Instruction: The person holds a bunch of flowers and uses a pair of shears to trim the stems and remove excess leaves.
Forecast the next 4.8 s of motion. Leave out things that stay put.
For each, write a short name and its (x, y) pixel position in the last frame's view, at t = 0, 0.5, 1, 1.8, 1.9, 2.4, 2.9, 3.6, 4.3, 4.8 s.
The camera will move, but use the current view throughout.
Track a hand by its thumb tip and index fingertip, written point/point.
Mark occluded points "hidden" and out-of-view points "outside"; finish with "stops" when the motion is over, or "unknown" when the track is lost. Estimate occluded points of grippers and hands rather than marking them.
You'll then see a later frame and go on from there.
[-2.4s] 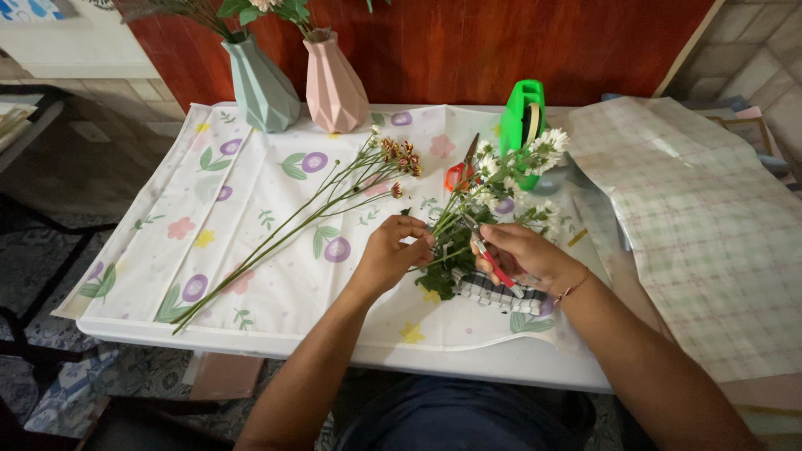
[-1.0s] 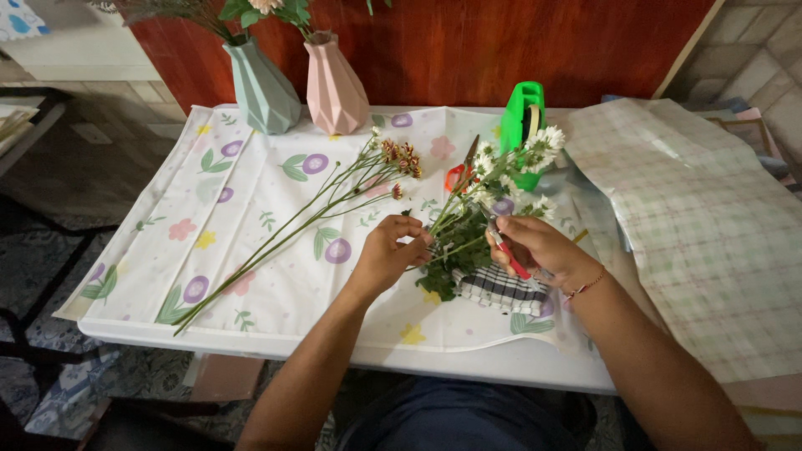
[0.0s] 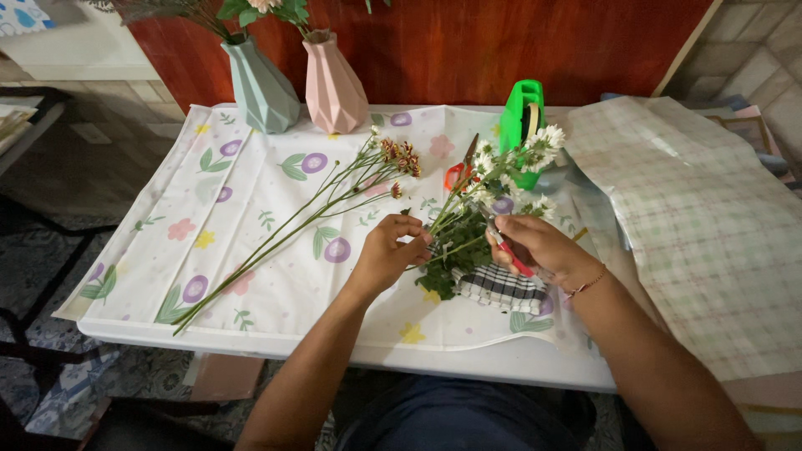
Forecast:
white flower bunch: (474, 197) (473, 197) (471, 193) (461, 186) (454, 181) (464, 189) (469, 192) (484, 199) (479, 191) (479, 192)
red-handled pruning shears: (505, 248) (503, 248) (494, 244) (519, 206) (520, 203) (516, 209) (519, 212) (511, 213) (487, 246) (481, 246)
left hand: (427, 235)/(429, 238) (425, 235)/(426, 236) (426, 235)/(425, 235) (408, 229)/(406, 223) (405, 232)/(404, 225) (416, 240)/(413, 226) (420, 243)/(414, 226) (467, 227)/(465, 216) (451, 202)/(454, 204) (457, 207)/(457, 207)
right hand: (497, 218)/(492, 243) (495, 220)/(492, 242) (497, 214)/(494, 235) (527, 193)/(508, 191) (531, 192)/(506, 184) (517, 205)/(498, 189) (522, 211)/(503, 192) (516, 215)/(499, 196) (483, 246)/(475, 258) (475, 235)/(480, 231)

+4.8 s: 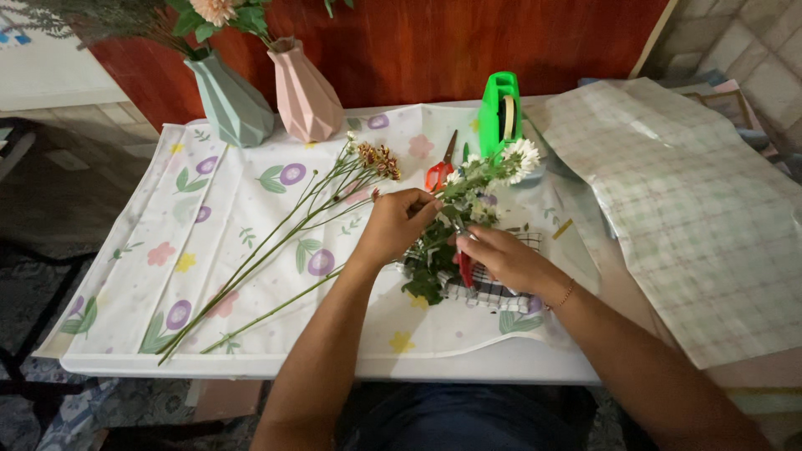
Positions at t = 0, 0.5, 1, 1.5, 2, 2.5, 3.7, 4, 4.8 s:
white flower bunch: (459, 192) (463, 198) (463, 197) (466, 203) (462, 199) (465, 198) (463, 198) (466, 201) (473, 208)
left hand: (437, 209)/(438, 209) (440, 215)/(441, 215) (433, 214)/(437, 215) (441, 222)/(439, 221) (426, 217)/(438, 208) (431, 222)/(443, 212) (434, 222)/(447, 206) (435, 225)/(452, 198) (440, 229)/(453, 208)
right hand: (456, 238)/(464, 231) (457, 242)/(459, 263) (456, 250)/(463, 275) (457, 245)/(472, 274) (458, 254)/(465, 270) (464, 243)/(465, 263) (463, 243)/(473, 275) (462, 242)/(465, 263) (467, 239)/(459, 250)

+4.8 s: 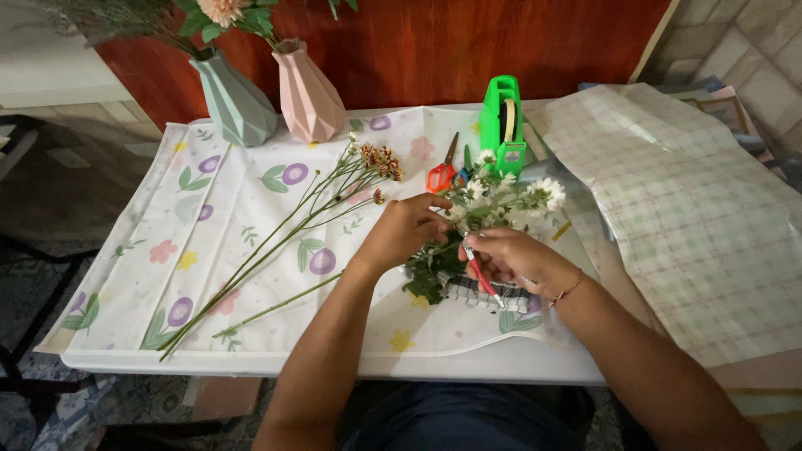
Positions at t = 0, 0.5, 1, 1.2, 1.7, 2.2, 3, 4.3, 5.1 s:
red-handled pruning shears: (475, 254) (477, 253) (476, 253) (478, 254) (475, 254) (469, 253) (464, 247) (467, 241) (471, 238)
left hand: (441, 229)/(454, 208) (437, 223)/(449, 204) (442, 227)/(451, 211) (445, 227)/(452, 210) (438, 222)/(446, 203) (442, 215)/(443, 211) (447, 228)/(441, 232) (447, 227)/(445, 221) (446, 224)/(450, 203)

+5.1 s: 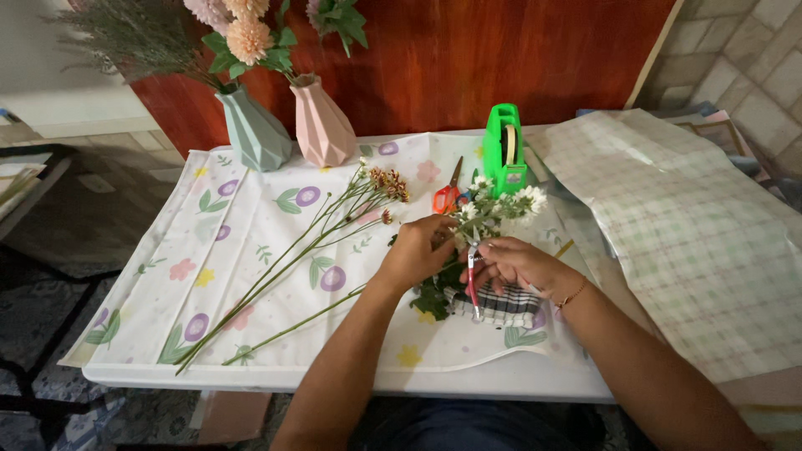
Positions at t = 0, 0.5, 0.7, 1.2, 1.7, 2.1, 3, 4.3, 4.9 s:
red-handled pruning shears: (476, 257) (486, 262) (485, 262) (490, 261) (497, 256) (485, 265) (488, 266) (486, 264) (483, 271)
left hand: (452, 244)/(456, 223) (452, 233)/(453, 226) (453, 235)/(454, 226) (454, 236)/(458, 230) (451, 234)/(456, 226) (452, 237)/(458, 227) (456, 234)/(463, 226) (454, 235)/(457, 227) (440, 231)/(447, 210)
right hand: (479, 246)/(468, 260) (485, 240)/(482, 259) (483, 241)/(479, 261) (487, 234)/(481, 252) (490, 231)/(484, 251) (482, 242)/(477, 262) (485, 240)/(483, 262) (482, 238)/(476, 258) (483, 251)/(477, 273)

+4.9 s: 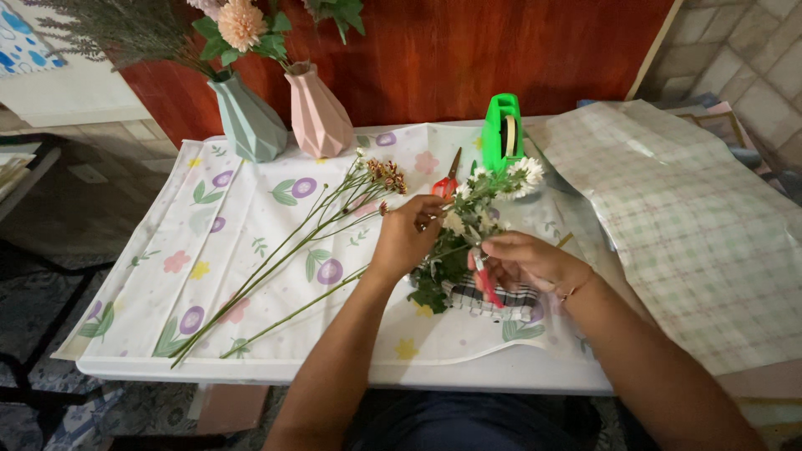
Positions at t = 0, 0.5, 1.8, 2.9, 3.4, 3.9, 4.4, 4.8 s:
white flower bunch: (469, 203) (474, 206) (472, 204) (472, 206) (471, 205) (469, 207) (464, 200) (452, 190)
red-handled pruning shears: (481, 263) (481, 255) (477, 256) (471, 260) (476, 258) (472, 234) (480, 223) (483, 223)
left hand: (438, 223)/(446, 201) (445, 227)/(449, 209) (448, 228)/(446, 210) (447, 230)/(446, 215) (447, 229)/(444, 216) (439, 232)/(445, 213) (436, 223)/(432, 213) (420, 213)/(420, 216)
right hand: (482, 243)/(476, 266) (480, 228)/(471, 250) (475, 233)/(467, 252) (470, 236)/(459, 252) (467, 233)/(457, 242) (479, 220)/(460, 220) (490, 212)/(471, 196) (496, 209)/(467, 201)

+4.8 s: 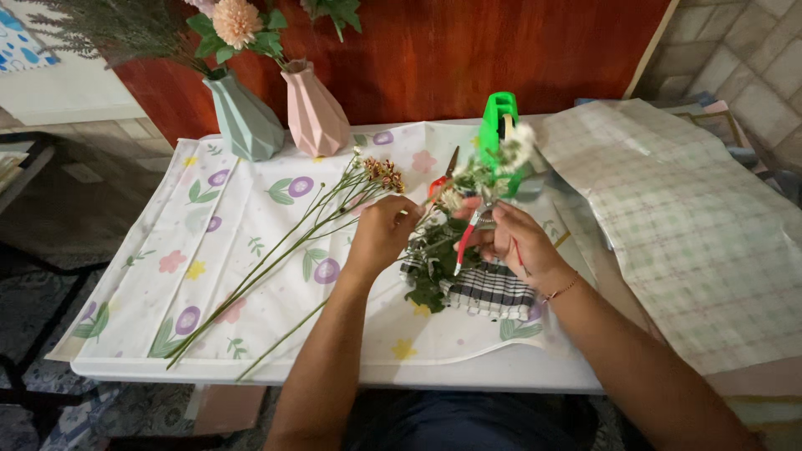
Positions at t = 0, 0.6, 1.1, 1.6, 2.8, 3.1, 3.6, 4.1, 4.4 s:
white flower bunch: (451, 189) (432, 188) (411, 186) (442, 195) (442, 175) (439, 175) (441, 177) (448, 182) (449, 183)
red-handled pruning shears: (482, 222) (475, 237) (472, 235) (469, 236) (480, 225) (480, 235) (485, 242) (488, 242) (483, 248)
left hand: (419, 212)/(419, 215) (394, 199)/(400, 212) (371, 191)/(381, 196) (395, 205)/(396, 195) (415, 206)/(414, 209) (408, 203)/(409, 207) (407, 200)/(408, 205) (415, 208)/(417, 213) (418, 209)/(417, 216)
right hand: (496, 208)/(466, 200) (491, 223)/(460, 217) (485, 226)/(457, 219) (477, 233)/(450, 220) (496, 222)/(463, 209) (494, 229)/(462, 225) (498, 225)/(462, 228) (499, 228)/(462, 230) (495, 237)/(462, 240)

